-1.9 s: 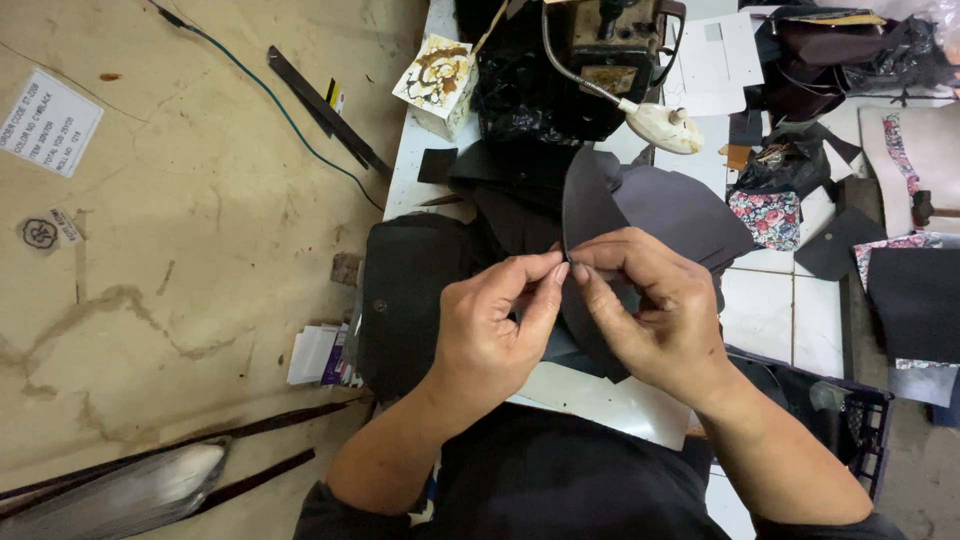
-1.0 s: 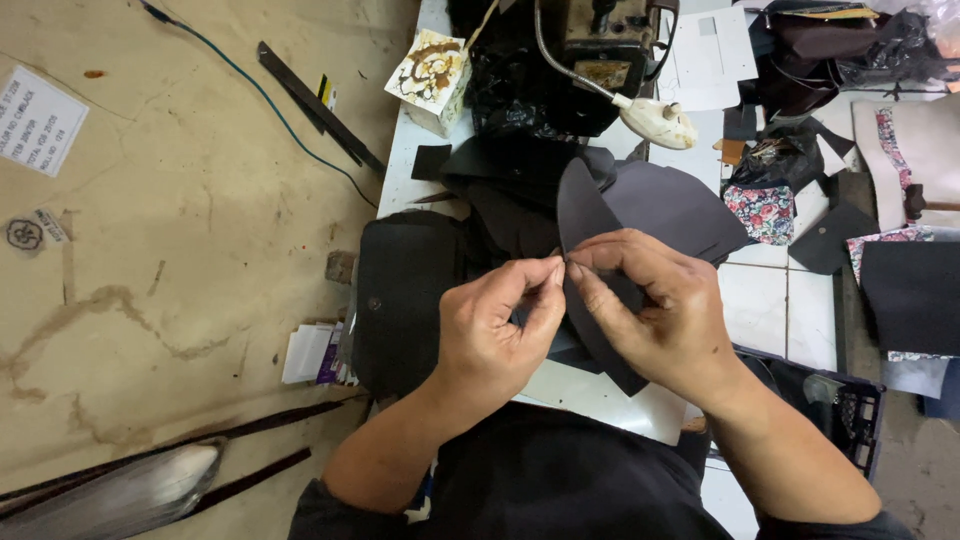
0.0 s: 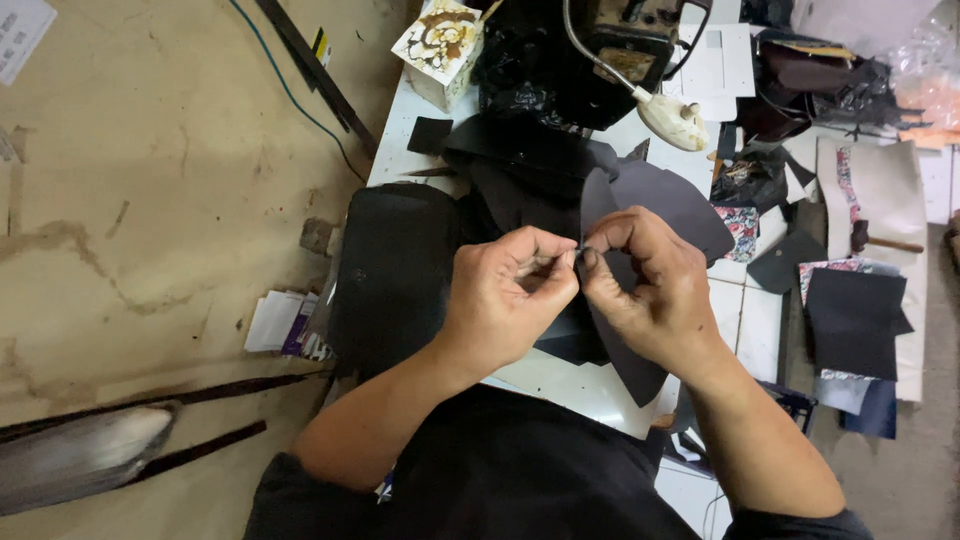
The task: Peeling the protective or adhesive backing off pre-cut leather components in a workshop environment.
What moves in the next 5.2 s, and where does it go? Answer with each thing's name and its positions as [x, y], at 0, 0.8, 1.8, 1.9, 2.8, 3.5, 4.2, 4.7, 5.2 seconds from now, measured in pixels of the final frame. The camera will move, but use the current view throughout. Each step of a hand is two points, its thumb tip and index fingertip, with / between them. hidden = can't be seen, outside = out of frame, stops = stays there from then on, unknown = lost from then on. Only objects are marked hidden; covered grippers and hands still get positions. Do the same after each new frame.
black leather panel with green strip: [582, 264] [582, 273] [583, 277] [582, 278] [601, 298] [612, 321] [621, 346] [606, 377] [624, 371]
black leather panel with embossed logo: [617, 278] [611, 281] [612, 286] [612, 286] [626, 307] [618, 322] [626, 346] [611, 377] [629, 371]
left hand: [567, 258]/[575, 252] [571, 263]/[581, 257] [577, 265]/[577, 267] [576, 267]/[577, 274] [609, 298]/[585, 303] [627, 282]/[597, 310] [628, 316]/[611, 340] [592, 336]/[559, 364] [609, 345]/[575, 367]
right hand: [591, 245]/[586, 250] [599, 254]/[591, 257] [593, 267]/[588, 267] [591, 269]/[590, 268] [601, 288]/[608, 316] [638, 263]/[625, 309] [633, 317]/[645, 336] [644, 345]/[683, 383] [616, 334]/[666, 353]

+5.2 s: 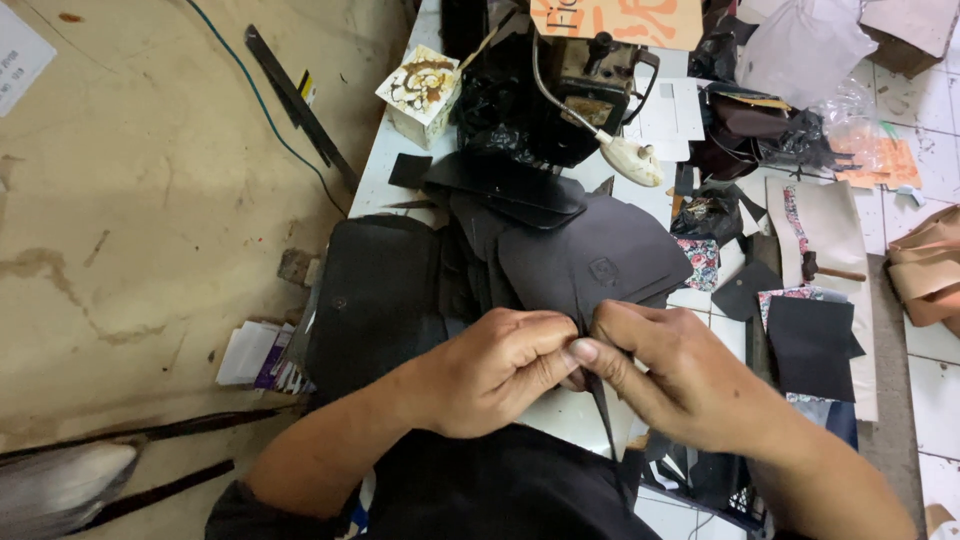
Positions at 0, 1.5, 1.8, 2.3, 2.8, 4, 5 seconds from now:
black leather panel with green strip: [594, 382] [557, 374] [558, 372] [577, 393] [564, 393] [550, 339] [563, 333]
black leather panel with embossed logo: [598, 382] [561, 374] [561, 372] [586, 393] [579, 394] [603, 341] [591, 327]
left hand: [579, 358]/[550, 380] [573, 314]/[555, 349] [560, 312]/[553, 359] [586, 364]/[571, 397] [582, 344]/[554, 380] [522, 329]/[466, 342] [542, 315]/[548, 294]
right hand: [586, 349]/[631, 365] [578, 322]/[571, 364] [584, 322]/[578, 368] [599, 361]/[608, 403] [603, 340]/[612, 388] [646, 326]/[694, 347] [593, 310]/[585, 265]

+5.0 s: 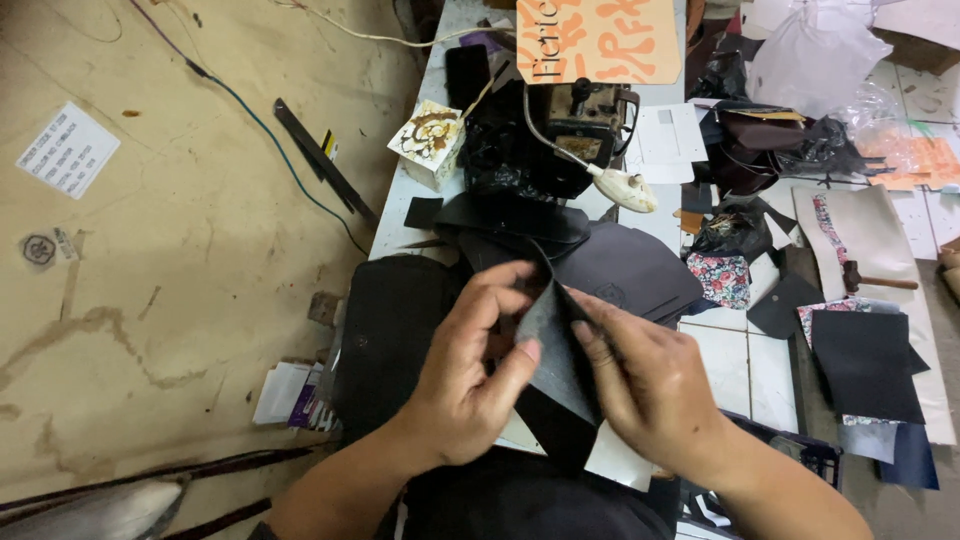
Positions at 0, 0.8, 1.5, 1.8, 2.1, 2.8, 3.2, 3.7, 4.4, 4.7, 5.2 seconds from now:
black leather panel with green strip: [552, 360] [549, 340] [520, 356] [521, 359] [521, 360] [513, 345] [517, 348] [532, 336] [525, 360] [564, 384] [586, 397]
black leather panel with embossed logo: [582, 353] [631, 305] [550, 302] [552, 301] [555, 308] [570, 311] [590, 328] [619, 308] [565, 303] [610, 299] [614, 301]
left hand: [531, 344]/[536, 324] [504, 330]/[528, 302] [518, 313]/[516, 238] [511, 306]/[519, 245] [513, 305]/[517, 238] [497, 298]/[513, 266] [509, 290]/[519, 278] [477, 326]/[473, 243] [547, 325]/[545, 329] [565, 355]/[521, 372] [572, 358]/[553, 385]
right hand: [583, 337]/[572, 294] [668, 265]/[662, 310] [552, 348]/[531, 309] [558, 336]/[539, 308] [566, 336]/[548, 311] [578, 346]/[561, 304] [592, 332]/[576, 311] [665, 324]/[663, 303] [565, 398]/[567, 342] [673, 324]/[640, 297] [649, 267]/[634, 281]

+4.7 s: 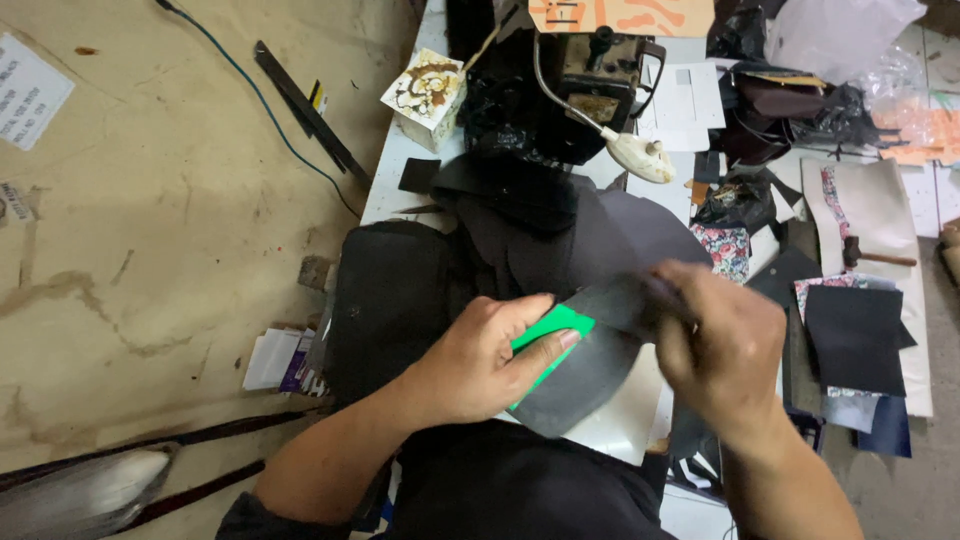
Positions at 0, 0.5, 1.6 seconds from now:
black leather panel with green strip: [570, 368] [592, 382] [574, 369]
left hand: [573, 337]/[524, 353] [579, 340]/[558, 368] [573, 338]/[555, 347]
right hand: [689, 307]/[656, 276] [668, 244]/[650, 259] [618, 312]/[645, 340]

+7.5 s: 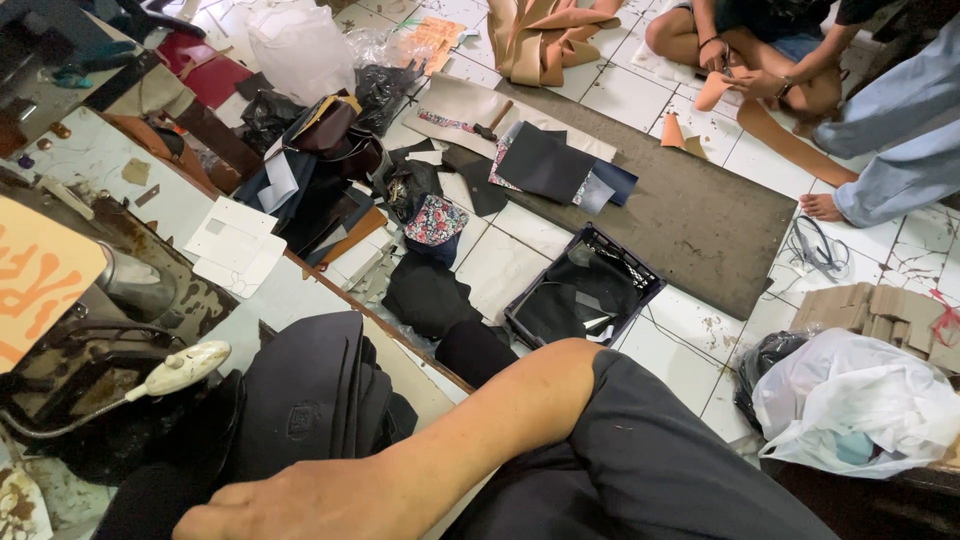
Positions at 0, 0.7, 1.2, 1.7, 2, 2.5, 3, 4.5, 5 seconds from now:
black leather panel with embossed logo: hidden hidden [150, 538] [303, 448] [309, 499] [510, 247] [488, 266] [415, 324] [227, 486]
right hand: outside outside outside [267, 431]/[293, 452] [304, 520]/[332, 507] [490, 236]/[475, 223] [513, 278]/[492, 244] [420, 337]/[396, 327] outside

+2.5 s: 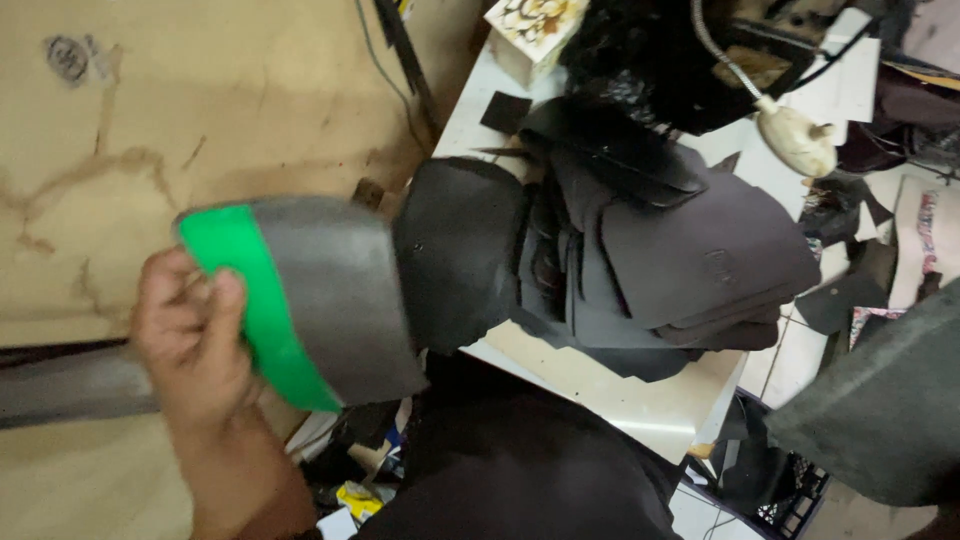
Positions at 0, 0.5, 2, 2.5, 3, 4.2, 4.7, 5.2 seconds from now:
black leather panel with green strip: [312, 297] [704, 357] hidden [411, 252] [440, 267] [450, 261] stops
black leather panel with embossed logo: [888, 413] outside [833, 356] [712, 253] stops
black layered leather flap with snap: [615, 150] [615, 150] [615, 150] [615, 150] [594, 144] [646, 208] [652, 195] [632, 234]
left hand: [230, 279]/[210, 267] [605, 319]/[601, 277] [610, 358]/[649, 429] [401, 255]/[411, 234] [434, 245]/[385, 184] [635, 303]/[637, 210] [613, 254]/[611, 180] [589, 332]/[588, 268]
right hand: [911, 392]/[940, 376] outside [854, 383]/[847, 345] [640, 306]/[639, 264] [622, 171]/[637, 175] [653, 275]/[644, 272] [622, 377]/[642, 253] [598, 350]/[603, 304]

